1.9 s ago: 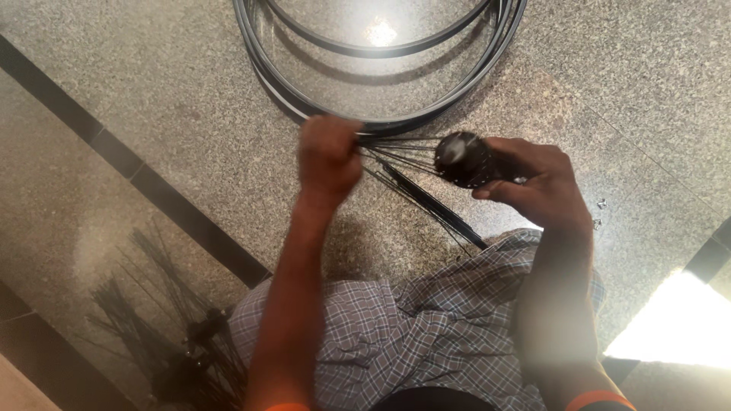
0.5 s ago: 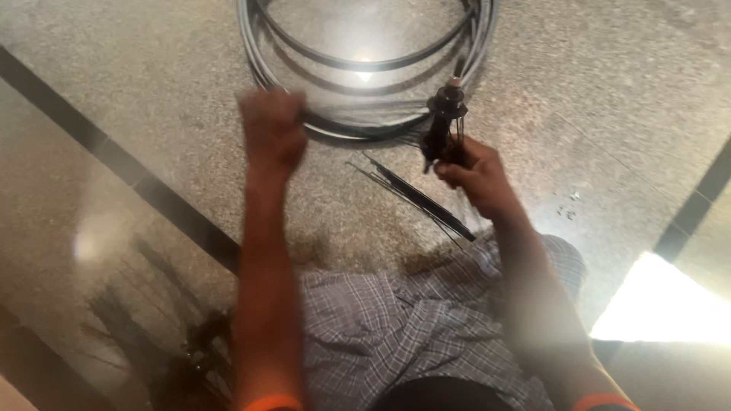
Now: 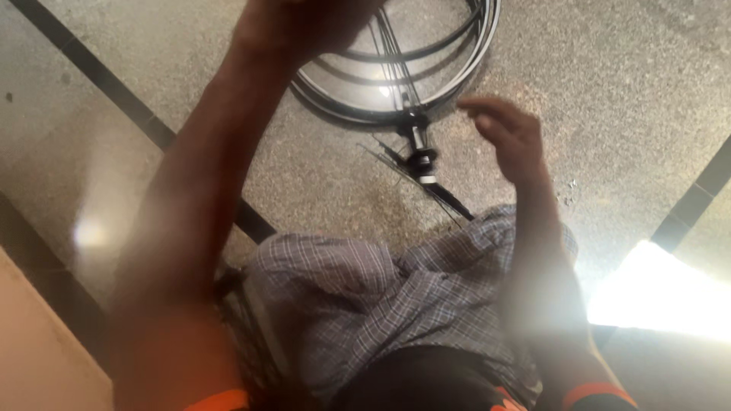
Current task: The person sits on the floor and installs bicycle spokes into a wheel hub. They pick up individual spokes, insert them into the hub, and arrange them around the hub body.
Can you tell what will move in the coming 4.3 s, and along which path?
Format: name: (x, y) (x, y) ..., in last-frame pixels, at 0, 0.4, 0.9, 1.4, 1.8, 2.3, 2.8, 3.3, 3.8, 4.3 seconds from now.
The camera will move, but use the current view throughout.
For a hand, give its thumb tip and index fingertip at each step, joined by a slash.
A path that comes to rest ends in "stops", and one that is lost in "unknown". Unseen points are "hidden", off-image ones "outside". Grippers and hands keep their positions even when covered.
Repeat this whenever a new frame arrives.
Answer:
black wheel hub with spokes: (431, 153) (420, 199) (412, 162) (407, 141) (384, 139) (382, 134) (375, 133) (374, 145) (379, 149) (382, 154)
small bunch of black spokes: hidden hidden hidden hidden hidden hidden (470, 181) (494, 150) (506, 151) (468, 158)
right hand: (466, 114)/(454, 104) (410, 109)/(404, 106) (428, 91)/(414, 92) (451, 112)/(455, 90) (431, 188)/(457, 162) (430, 169)/(436, 156) (459, 163)/(459, 160) (488, 145)/(484, 148) (498, 160)/(501, 142) (458, 155)/(449, 140)

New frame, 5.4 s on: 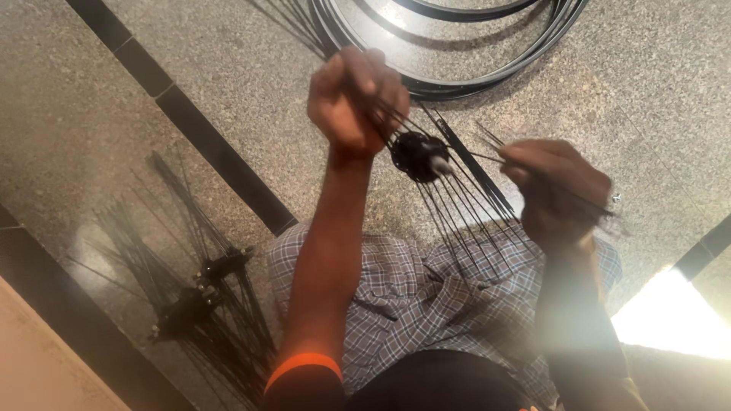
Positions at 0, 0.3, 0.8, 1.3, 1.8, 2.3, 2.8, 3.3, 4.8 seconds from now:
black wheel hub with spokes: (419, 155) (406, 136) (398, 133) (399, 135) (404, 134) (406, 132) (406, 130) (415, 119) (420, 116)
small bunch of black spokes: (548, 180) (574, 167) (586, 118) (572, 118) (571, 86) (551, 74) (479, 92) (579, 153) (574, 137)
left hand: (334, 63)/(359, 91) (326, 38)/(349, 69) (322, 28)/(344, 63) (324, 25)/(348, 60) (332, 23)/(355, 60) (333, 20)/(358, 56) (329, 20)/(351, 58) (314, 46)/(341, 71) (315, 50)/(345, 73)
right hand: (517, 163)/(510, 155) (562, 173)/(544, 143) (563, 129)/(529, 116) (534, 129)/(502, 117) (545, 101)/(509, 96) (528, 94)/(498, 90) (446, 117)/(451, 125) (566, 128)/(535, 138) (558, 127)/(525, 130)

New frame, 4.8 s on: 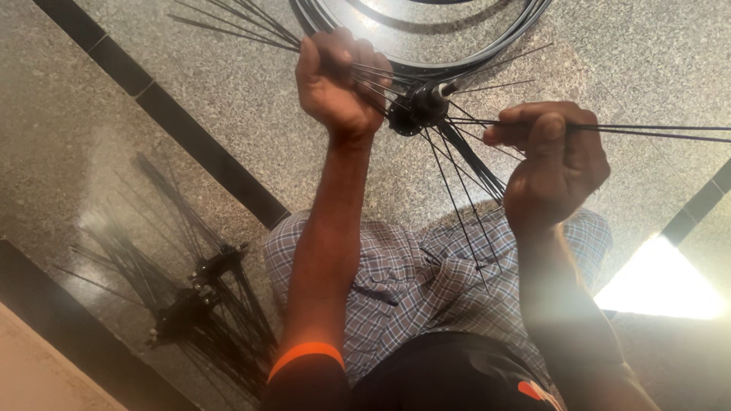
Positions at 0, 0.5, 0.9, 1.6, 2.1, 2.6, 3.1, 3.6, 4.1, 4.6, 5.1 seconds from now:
black wheel hub with spokes: (417, 110) (415, 113) (418, 110) (418, 118) (427, 100) (414, 96) (408, 97) (383, 79) (407, 85) (412, 86) (416, 88)
small bunch of black spokes: (577, 128) (578, 92) (514, 98) hidden hidden hidden hidden hidden hidden hidden hidden
small bunch of black spokes: hidden hidden hidden hidden hidden hidden (477, 133) (695, 110) (571, 188) (538, 176) (543, 173)
left hand: (306, 43)/(338, 67) (308, 43)/(339, 68) (309, 41)/(340, 65) (326, 51)/(350, 74) (338, 51)/(350, 72) (324, 43)/(335, 61) (286, 35)/(317, 57) (250, 42)/(290, 56) (288, 48)/(323, 61) (291, 44)/(326, 57) (300, 46)/(332, 61)
right hand: (561, 118)/(526, 122) (560, 90)/(531, 102) (476, 105)/(473, 97) (425, 160)/(441, 89) (433, 121)/(448, 77) (476, 145)/(487, 133) (482, 137)/(481, 135) (703, 114)/(697, 105) (552, 185)/(543, 159) (519, 172)/(512, 151) (521, 165)/(518, 147)

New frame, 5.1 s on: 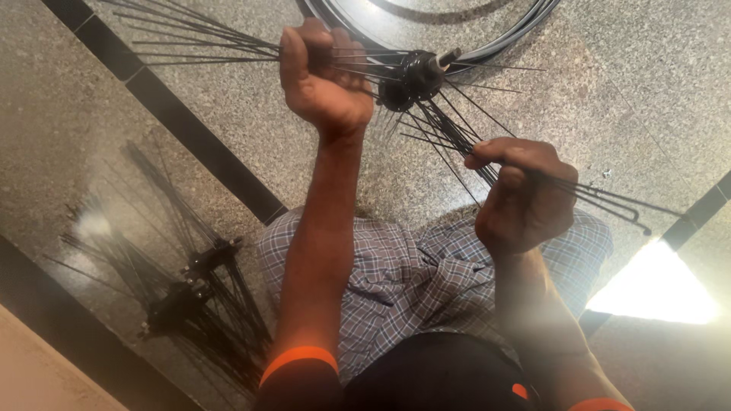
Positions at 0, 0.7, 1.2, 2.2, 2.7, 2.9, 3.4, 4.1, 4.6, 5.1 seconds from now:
small bunch of black spokes: (539, 176) (545, 173) (545, 164) (543, 190) (530, 160) (542, 121) (469, 106) (524, 131) hidden hidden
left hand: (286, 37)/(321, 52) (278, 35)/(318, 49) (280, 37)/(318, 53) (277, 48)/(308, 62) (287, 51)/(317, 59) (295, 48)/(324, 55) (284, 39)/(316, 51) (280, 46)/(314, 53) (281, 46)/(313, 56) (285, 40)/(318, 51)
right hand: (516, 167)/(513, 147) (521, 163)/(522, 146) (513, 155)/(508, 134) (513, 180)/(495, 161) (520, 157)/(496, 142) (548, 117)/(519, 108) (440, 146)/(438, 146) (484, 120)/(480, 108) (492, 134)/(555, 52) (505, 107)/(508, 93)

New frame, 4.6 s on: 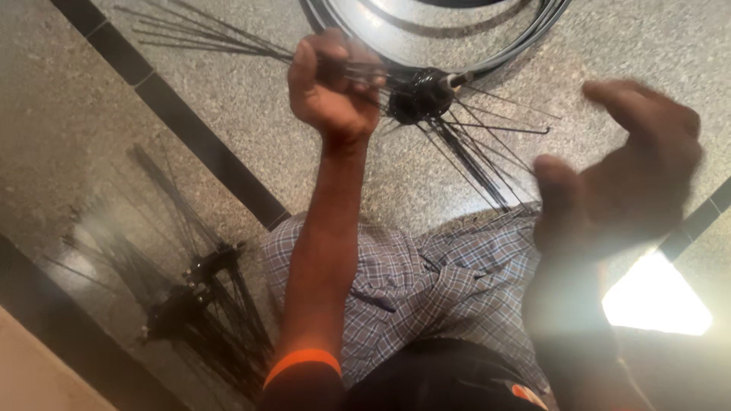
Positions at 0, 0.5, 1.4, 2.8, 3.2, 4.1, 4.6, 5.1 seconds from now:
black wheel hub with spokes: (419, 96) (426, 94) (395, 136) (431, 142) (433, 143) (435, 159) (437, 158) (429, 166)
single black spoke: hidden hidden hidden (582, 174) (581, 146) hidden hidden hidden
small bunch of black spokes: hidden hidden hidden hidden hidden (451, 147) (444, 155) (471, 130)
left hand: (304, 50)/(335, 62) (308, 44)/(340, 57) (298, 50)/(325, 73) (360, 67)/(380, 83) (360, 67)/(382, 83) (340, 84)/(371, 106) (351, 93)/(382, 114) (326, 88)/(355, 111)
right hand: (514, 146)/(581, 73) (519, 122)/(523, 109) (465, 153)/(467, 153) (541, 159)/(567, 144) (547, 145)/(564, 118) (445, 151)/(448, 144) (444, 156)/(446, 149) (475, 127)/(469, 122)

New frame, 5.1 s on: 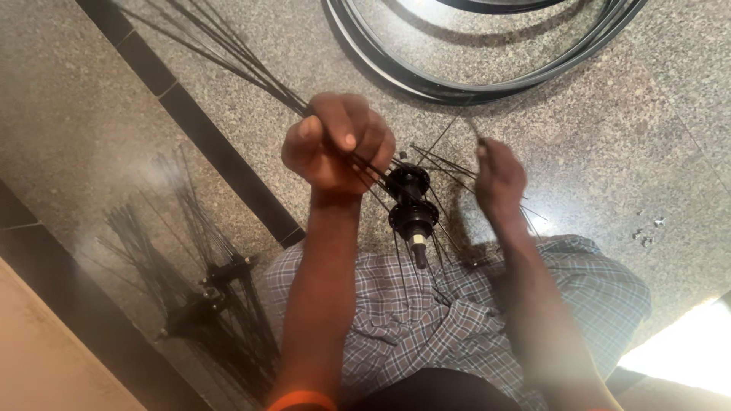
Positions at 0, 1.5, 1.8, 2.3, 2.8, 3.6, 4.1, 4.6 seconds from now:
black wheel hub with spokes: (410, 202) (426, 147) (440, 148) (446, 154) (445, 154) (441, 155) (424, 173) (422, 189)
small bunch of black spokes: (484, 151) (630, 144) (651, 184) (625, 222) (590, 207) (594, 183) (566, 164) (540, 244)
left hand: (312, 124)/(338, 148) (301, 63)/(343, 91) (331, 66)/(367, 94) (335, 79)/(373, 106) (336, 80)/(376, 104) (346, 73)/(376, 101) (372, 63)/(379, 93) (371, 79)/(397, 97)
right hand: (488, 149)/(483, 143) (614, 141)/(613, 143) (673, 198)/(660, 179) (645, 246)/(643, 215) (571, 206)/(567, 179) (507, 156)/(511, 152) (502, 164)/(495, 159) (502, 225)/(500, 217)

